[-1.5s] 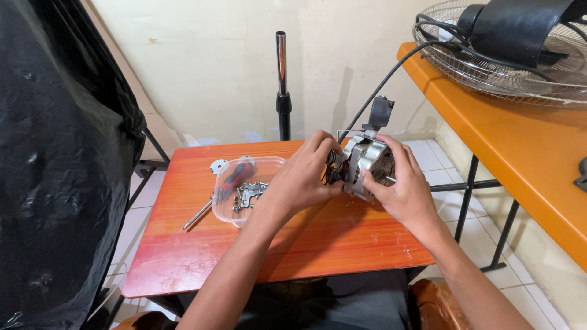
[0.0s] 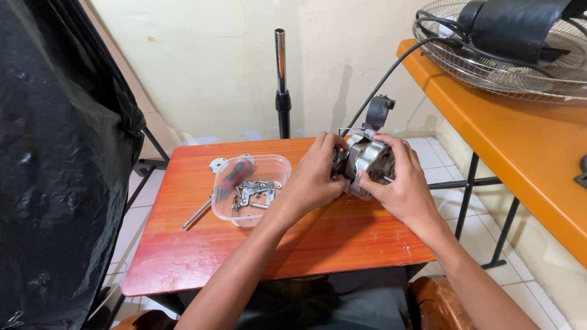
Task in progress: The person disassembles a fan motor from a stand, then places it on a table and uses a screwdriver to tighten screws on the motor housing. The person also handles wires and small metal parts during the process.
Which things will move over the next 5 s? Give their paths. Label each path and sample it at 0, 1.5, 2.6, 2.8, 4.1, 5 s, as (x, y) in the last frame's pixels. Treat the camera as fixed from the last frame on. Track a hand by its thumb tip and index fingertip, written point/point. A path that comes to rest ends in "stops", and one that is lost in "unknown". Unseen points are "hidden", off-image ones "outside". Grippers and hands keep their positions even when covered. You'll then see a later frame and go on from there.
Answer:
left hand: (340, 177)/(342, 147) (342, 182)/(336, 145) (342, 182)/(333, 150) (345, 182)/(327, 143) (340, 175)/(341, 147) (341, 170)/(340, 146)

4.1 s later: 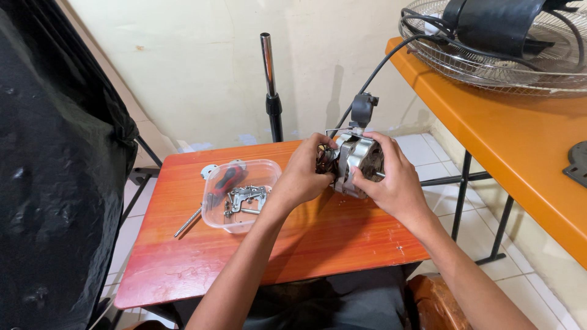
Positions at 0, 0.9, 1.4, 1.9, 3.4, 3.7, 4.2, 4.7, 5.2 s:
left hand: (331, 174)/(331, 146) (332, 169)/(331, 145) (336, 169)/(326, 135) (338, 148)/(341, 138) (334, 167)/(338, 149) (335, 168)/(334, 141) (332, 165)/(330, 159) (332, 167)/(332, 159) (334, 160)/(332, 157)

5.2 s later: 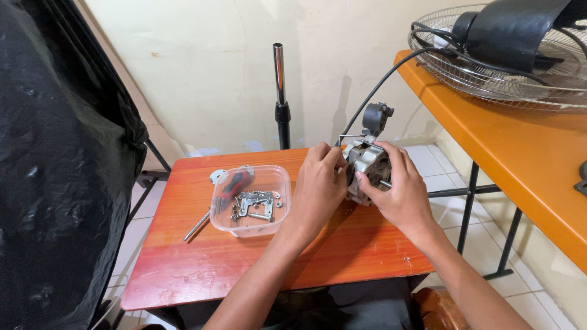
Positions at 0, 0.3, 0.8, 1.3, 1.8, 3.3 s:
silver fan motor with wires: (365, 171) (365, 171) (364, 171) (367, 173) (364, 176) (366, 183)
left hand: (343, 167)/(341, 164) (340, 169)/(341, 167) (326, 148)/(334, 142) (328, 172)/(325, 158) (323, 174)/(319, 162) (313, 184)/(312, 180)
right hand: (360, 176)/(379, 142) (362, 174)/(380, 141) (367, 174)/(378, 143) (375, 175)/(380, 146) (368, 184)/(376, 150) (369, 189)/(378, 154)

